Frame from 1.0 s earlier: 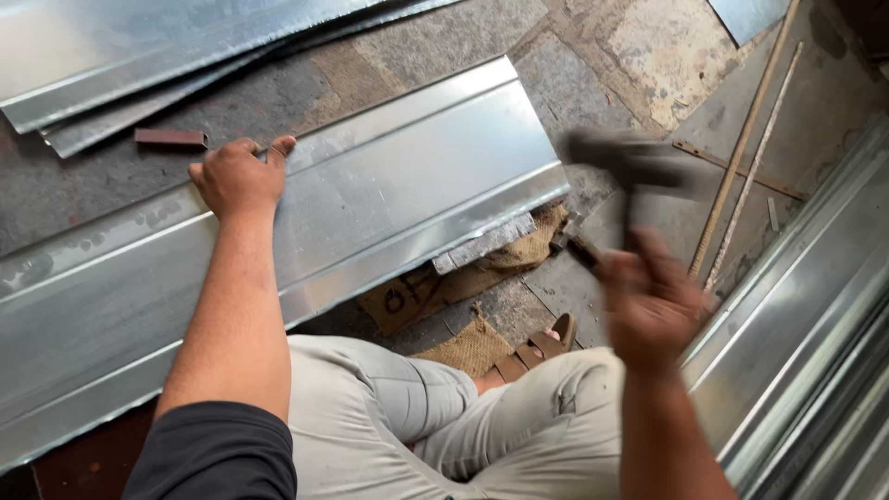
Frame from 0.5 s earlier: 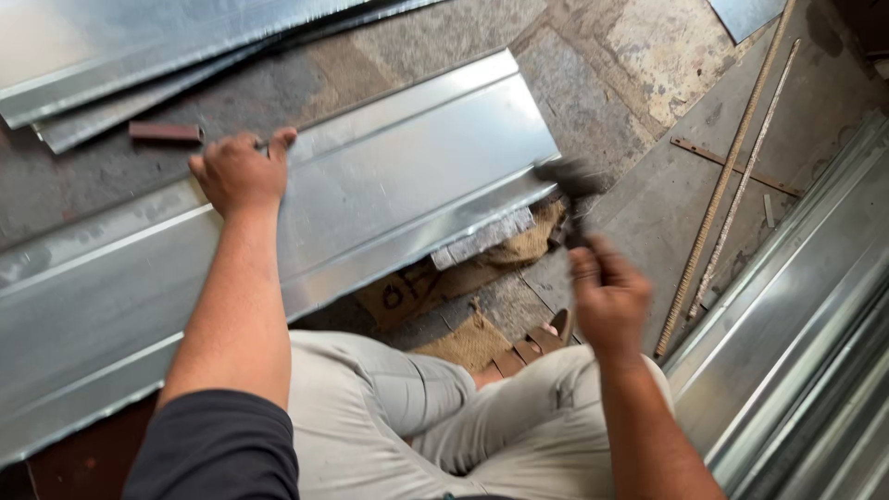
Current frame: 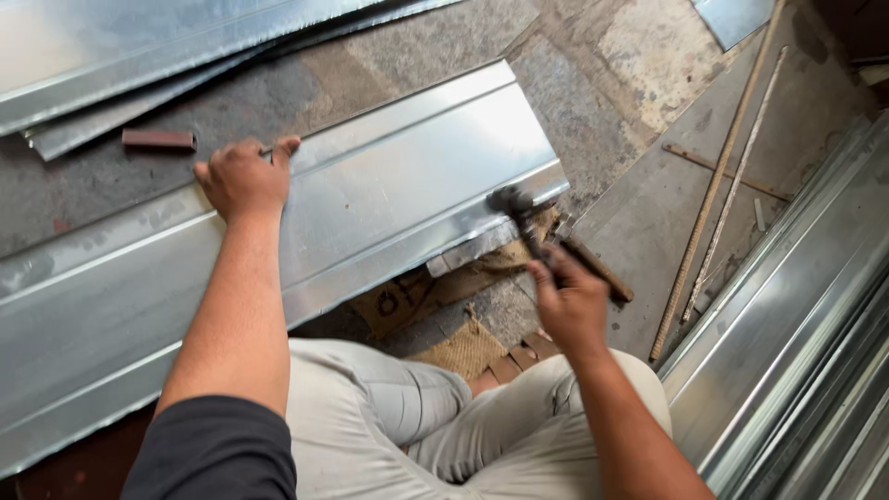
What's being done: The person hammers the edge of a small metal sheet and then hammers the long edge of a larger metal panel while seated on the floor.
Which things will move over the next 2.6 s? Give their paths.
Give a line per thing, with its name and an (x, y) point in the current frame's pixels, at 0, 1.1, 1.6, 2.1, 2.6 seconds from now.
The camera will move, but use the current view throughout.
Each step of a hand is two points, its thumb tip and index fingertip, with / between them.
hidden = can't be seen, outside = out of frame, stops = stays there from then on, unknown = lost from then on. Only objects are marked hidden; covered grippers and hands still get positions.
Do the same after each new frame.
dark metal hammer: (526, 231) (508, 255) (485, 269) (551, 262) (510, 262)
left hand: (299, 138)/(265, 164) (310, 142)/(276, 169) (311, 147)/(277, 175) (310, 144)/(277, 172) (254, 169)/(211, 184)
right hand: (540, 264)/(546, 247) (535, 280)/(538, 261) (516, 295)/(519, 278) (551, 287)/(558, 266) (532, 292)/(541, 274)

